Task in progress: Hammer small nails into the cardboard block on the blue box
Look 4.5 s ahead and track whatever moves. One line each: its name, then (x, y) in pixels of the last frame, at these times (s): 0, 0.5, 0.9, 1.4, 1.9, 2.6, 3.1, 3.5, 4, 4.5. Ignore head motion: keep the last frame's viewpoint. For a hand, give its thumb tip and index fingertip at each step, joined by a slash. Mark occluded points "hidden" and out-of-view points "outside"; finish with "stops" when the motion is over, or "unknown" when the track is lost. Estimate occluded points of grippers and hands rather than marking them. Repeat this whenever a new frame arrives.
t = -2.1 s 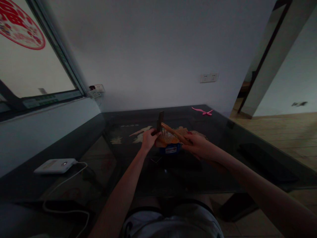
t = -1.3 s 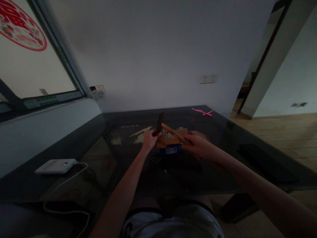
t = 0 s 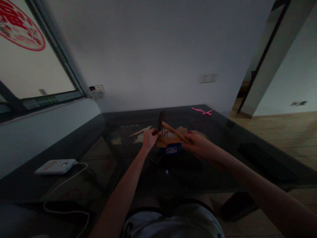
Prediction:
wooden-handled hammer: (176, 134) (176, 133) (176, 132) (176, 131) (185, 133) (201, 155) (207, 155) (205, 157) (203, 157) (202, 157)
small metal nail: hidden hidden hidden hidden hidden (159, 160) (160, 156) (158, 160) (165, 131) (172, 129)
left hand: (160, 133)/(160, 133) (161, 133)/(160, 134) (161, 133)/(160, 135) (161, 134)/(160, 135) (161, 134)/(162, 132) (156, 161)/(156, 160) (158, 159)/(156, 160) (156, 159)/(157, 159) (164, 134)/(165, 131) (171, 130)/(173, 127)
right hand: (184, 145)/(185, 146) (183, 145)/(184, 146) (183, 144)/(184, 145) (181, 144)/(183, 145) (189, 146)/(186, 142) (202, 173)/(198, 167) (206, 170)/(202, 165) (203, 171)/(200, 166) (201, 171)/(198, 166) (200, 172)/(197, 166)

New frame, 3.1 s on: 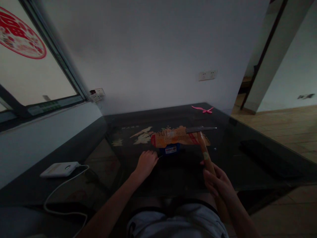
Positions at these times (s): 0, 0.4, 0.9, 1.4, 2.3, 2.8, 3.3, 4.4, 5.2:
wooden-handled hammer: (206, 154) (204, 155) (202, 156) (201, 156) (190, 132) (185, 127) (186, 130) hidden (208, 148)
small metal nail: (159, 157) (157, 160) (162, 131) (170, 128) (169, 132) (169, 132) (169, 133) (169, 133) hidden
left hand: (157, 159)/(156, 160) (155, 159)/(156, 159) (161, 134)/(162, 132) (169, 130)/(171, 127) (170, 131)/(169, 131) (170, 132)/(170, 132) (170, 133)/(170, 132) (169, 133)/(169, 127) (153, 162)/(153, 161)
right hand: (204, 169)/(201, 164) (201, 170)/(199, 165) (200, 170)/(197, 165) (199, 171)/(196, 166) (194, 147)/(191, 141) (193, 143)/(195, 143) (193, 144)/(193, 142) unknown

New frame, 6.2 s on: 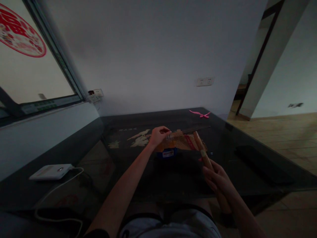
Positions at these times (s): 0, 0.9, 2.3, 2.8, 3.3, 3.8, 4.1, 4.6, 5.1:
wooden-handled hammer: (204, 153) (189, 132) (185, 139) (186, 138) (187, 137) (193, 140) (206, 160) stops
left hand: (171, 132)/(170, 132) (170, 136)/(169, 135) (170, 138)/(169, 137) (170, 138)/(169, 137) (170, 138)/(169, 137) (166, 134)/(165, 129) (143, 142)/(142, 141) (145, 161)/(144, 160) (144, 158)/(144, 158)
right hand: (203, 167)/(199, 161) (194, 149)/(191, 146) (195, 154)/(189, 149) (195, 153)/(190, 149) (195, 153)/(189, 146) (198, 159)/(194, 151) (207, 176)/(203, 169) stops

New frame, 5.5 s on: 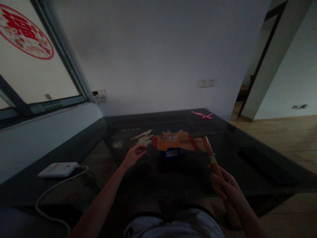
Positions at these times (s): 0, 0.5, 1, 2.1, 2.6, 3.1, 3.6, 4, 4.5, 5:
wooden-handled hammer: (212, 159) (212, 159) (212, 159) (210, 158) (207, 159) (206, 158) (199, 153) (200, 136) (191, 134) (190, 138)
small metal nail: (147, 152) (147, 151) (147, 154) (174, 134) (176, 135) (176, 136) (174, 135) (173, 136) stops
left hand: (146, 152)/(146, 149) (146, 153)/(148, 151) (147, 155)/(147, 154) (176, 134)/(174, 134) (176, 136)/(175, 135) (177, 137)/(176, 137) (175, 136)/(174, 136) stops
right hand: (212, 173)/(208, 167) (211, 173)/(207, 167) (211, 172)/(207, 166) (210, 173)/(205, 167) (208, 175)/(204, 169) (206, 174)/(202, 169) (199, 164)/(196, 160) (203, 152)/(199, 146) (200, 149)/(194, 145) (201, 150)/(195, 147)

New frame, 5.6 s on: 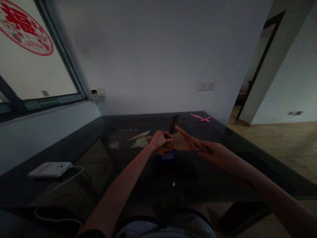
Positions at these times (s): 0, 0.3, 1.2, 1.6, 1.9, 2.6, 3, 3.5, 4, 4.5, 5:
wooden-handled hammer: (189, 138) (193, 142) (209, 156) (209, 158) (210, 157) (211, 157) (210, 158) (210, 158) (208, 158) (206, 154) (193, 139)
small metal nail: hidden hidden hidden hidden hidden (152, 166) (153, 171) (170, 136) (173, 136) stops
left hand: (172, 141)/(171, 140) (172, 140)/(171, 138) (149, 162)/(147, 160) (148, 161)/(147, 161) (148, 165)/(148, 164) (150, 164)/(150, 163) (153, 168)/(153, 167) (170, 139)/(170, 137) (173, 136)/(173, 135) (175, 138)/(174, 138) (174, 138)/(174, 138)
right hand: (200, 154)/(193, 149) (201, 159)/(196, 154) (207, 169)/(204, 163) (207, 169)/(204, 163) (208, 169)/(204, 164) (208, 168)/(204, 163) (208, 169)/(204, 163) (207, 169)/(204, 163) (207, 169)/(203, 164) (205, 165)/(202, 161) (200, 154)/(196, 150)

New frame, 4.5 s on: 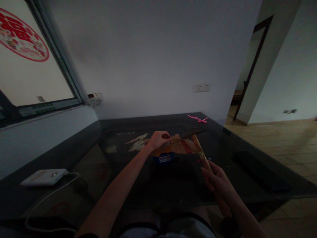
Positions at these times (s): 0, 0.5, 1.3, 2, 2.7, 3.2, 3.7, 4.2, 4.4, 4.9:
wooden-handled hammer: (202, 155) (189, 141) (187, 142) (185, 140) (186, 138) (186, 137) (186, 137) (185, 141) (186, 139) (186, 139)
right hand: (201, 167)/(199, 162) (195, 155)/(191, 151) (197, 156)/(193, 153) (196, 154)/(192, 151) (197, 154)/(192, 151) (197, 153)/(192, 149) (195, 152)/(195, 153) (195, 155)/(190, 150) stops

